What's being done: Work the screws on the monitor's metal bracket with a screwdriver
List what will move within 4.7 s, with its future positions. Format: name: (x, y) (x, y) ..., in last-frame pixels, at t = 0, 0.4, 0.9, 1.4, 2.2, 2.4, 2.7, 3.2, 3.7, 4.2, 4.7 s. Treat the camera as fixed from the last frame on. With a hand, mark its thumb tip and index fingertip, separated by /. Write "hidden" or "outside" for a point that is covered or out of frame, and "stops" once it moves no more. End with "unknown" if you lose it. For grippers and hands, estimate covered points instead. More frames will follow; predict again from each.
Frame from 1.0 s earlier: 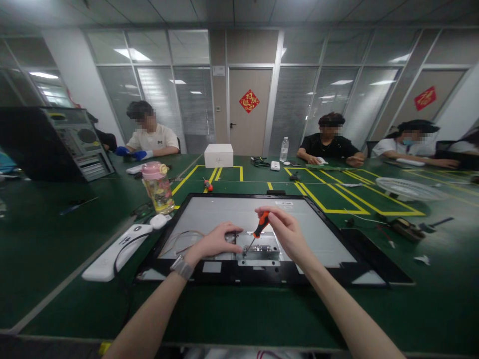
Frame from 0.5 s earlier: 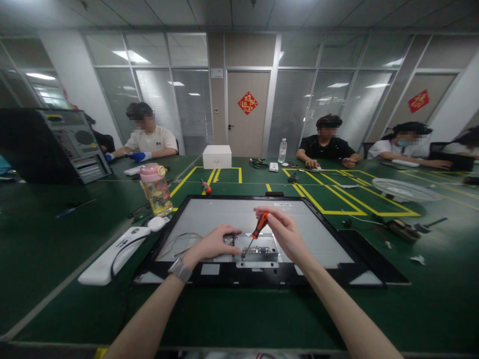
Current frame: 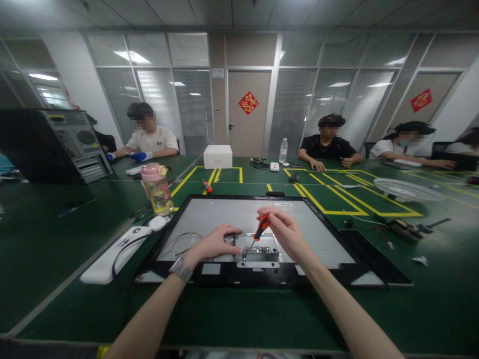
right hand: (269, 216)/(262, 214) (267, 217)/(259, 208) (263, 221)/(258, 213) (264, 220)/(259, 212) (268, 217)/(258, 206) (263, 218)/(259, 212) (267, 217)/(259, 205) stops

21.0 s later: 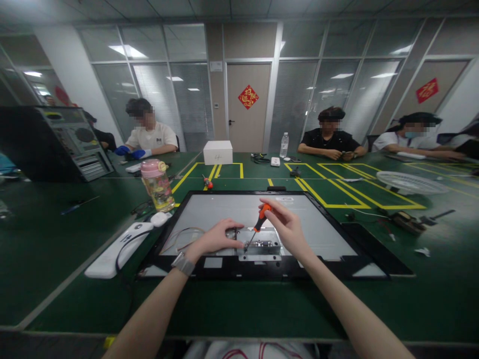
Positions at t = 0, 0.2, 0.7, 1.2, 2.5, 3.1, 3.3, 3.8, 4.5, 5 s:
right hand: (266, 211)/(260, 201) (264, 213)/(261, 204) (266, 211)/(261, 202) (268, 212)/(263, 208) (268, 211)/(262, 203) (268, 211)/(260, 204) (267, 211)/(260, 202) (266, 212)/(260, 201) (264, 214)/(260, 206) (265, 213)/(266, 213)

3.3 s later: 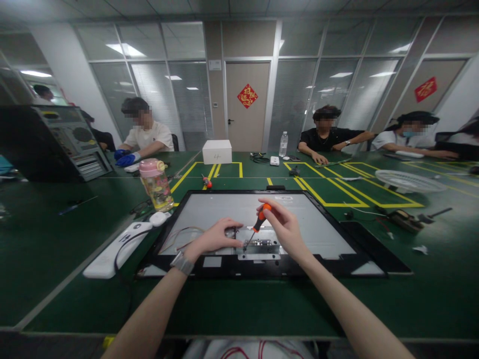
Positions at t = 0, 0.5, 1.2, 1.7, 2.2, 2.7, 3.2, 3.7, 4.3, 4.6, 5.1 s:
right hand: (265, 210)/(259, 201) (265, 211)/(259, 200) (263, 213)/(259, 205) (264, 212)/(265, 212) (266, 211)/(260, 204) (267, 213)/(260, 210) (268, 210)/(259, 208) (267, 210)/(257, 203) (268, 210)/(259, 208) (266, 210)/(259, 203) (266, 212)/(261, 209)

